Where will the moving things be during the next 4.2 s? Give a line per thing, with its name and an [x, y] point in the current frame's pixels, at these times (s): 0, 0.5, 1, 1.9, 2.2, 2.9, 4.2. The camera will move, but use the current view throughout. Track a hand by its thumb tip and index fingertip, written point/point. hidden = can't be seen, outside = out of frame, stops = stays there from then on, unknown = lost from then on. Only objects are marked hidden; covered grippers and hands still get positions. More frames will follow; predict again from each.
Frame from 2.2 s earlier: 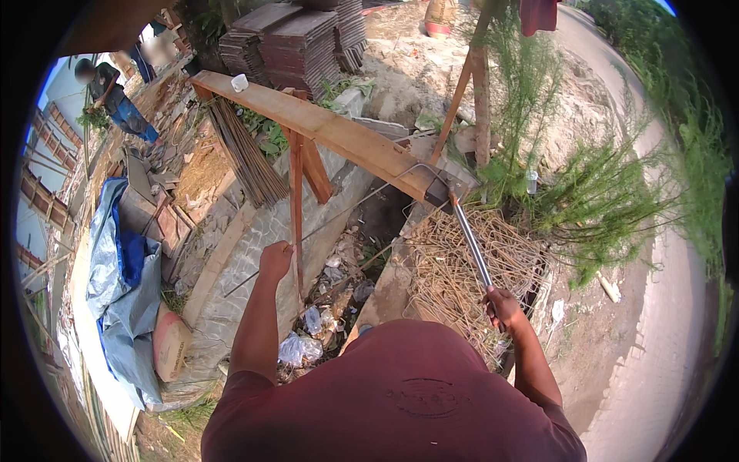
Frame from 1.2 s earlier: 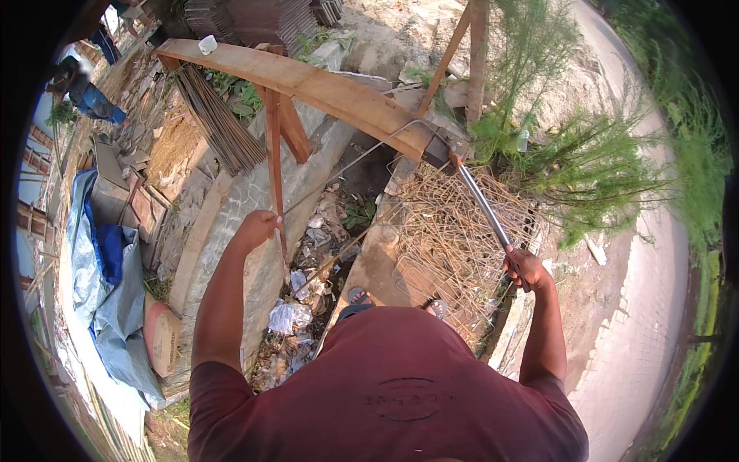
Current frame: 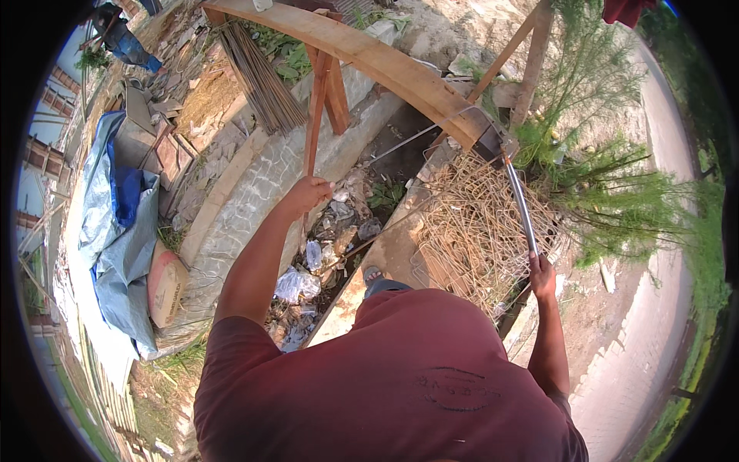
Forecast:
bent steel rebar rod: [460, 112] [430, 99] [488, 93] [492, 62] [500, 77] [490, 96] [469, 105]
steel rebar bending lever: [521, 208] [528, 164] [580, 179] [588, 146] [548, 139] [564, 112] [571, 122]
left hand: [335, 187]/[328, 200] [418, 188]/[425, 206] [475, 172]/[472, 157] outside outside [427, 29]/[378, 44] [397, 34]/[352, 53]
right hand: [532, 253]/[533, 268] [501, 243]/[502, 244] [533, 244]/[534, 245] [558, 185]/[559, 185] [519, 176]/[522, 177] [535, 150]/[540, 147] [540, 159]/[546, 151]

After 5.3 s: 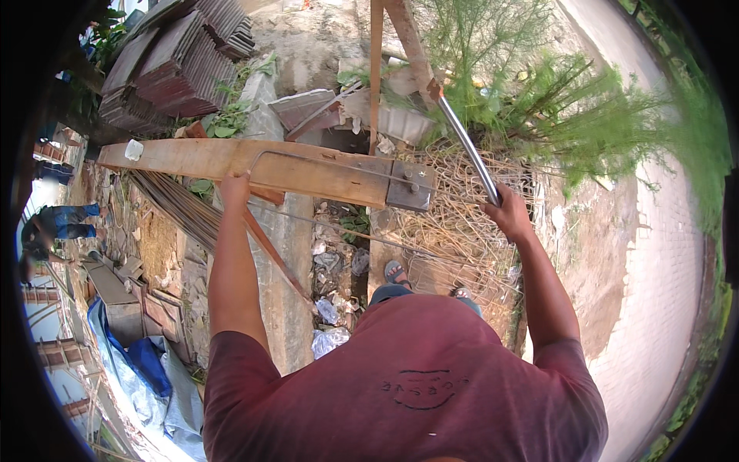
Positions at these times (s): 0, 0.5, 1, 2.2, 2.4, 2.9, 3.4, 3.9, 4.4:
bent steel rebar rod: [329, 167] [317, 162] [304, 156] [309, 158] [310, 161] [318, 164] [334, 171] [341, 175] [340, 177]
steel rebar bending lever: [468, 144] [463, 148] [433, 141] [430, 142] [434, 141] [468, 136] [500, 183] [472, 156] [479, 167]
left hand: [247, 171]/[241, 181] [241, 189]/[253, 189] [223, 182]/[235, 181] [265, 153]/[240, 149] [263, 152]/[236, 151] [270, 143]/[236, 145] [266, 144]/[233, 143] [264, 145]/[241, 146] [262, 146]/[233, 145]
right hand: [484, 206]/[496, 201] [479, 208]/[490, 203] [451, 198]/[462, 192] [450, 200]/[463, 192] [448, 201]/[463, 197] [497, 196]/[508, 195] [534, 167]/[540, 162] [487, 108]/[486, 106] [504, 120]/[502, 119]

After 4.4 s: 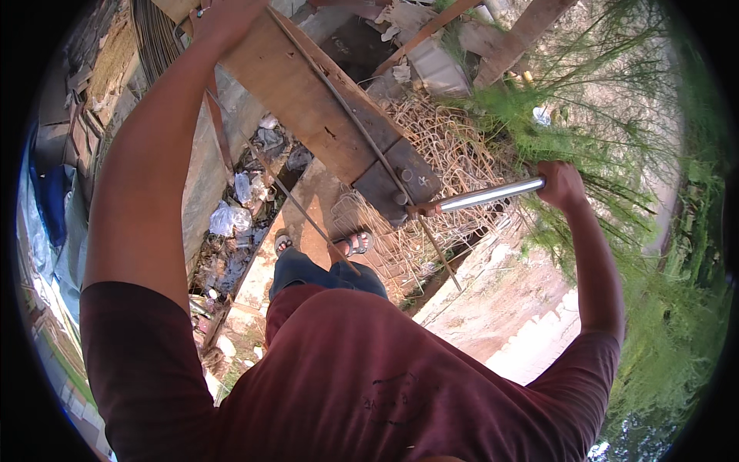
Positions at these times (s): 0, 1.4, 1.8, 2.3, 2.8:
bent steel rebar rod: [329, 90] hidden hidden [337, 71] [309, 57]
steel rebar bending lever: [483, 195] [411, 256] [425, 259] [393, 208] [491, 262]
right hand: [546, 180]/[546, 179] [421, 319]/[426, 325] [447, 313]/[454, 320] [354, 271]/[359, 265] [383, 286]/[381, 290]

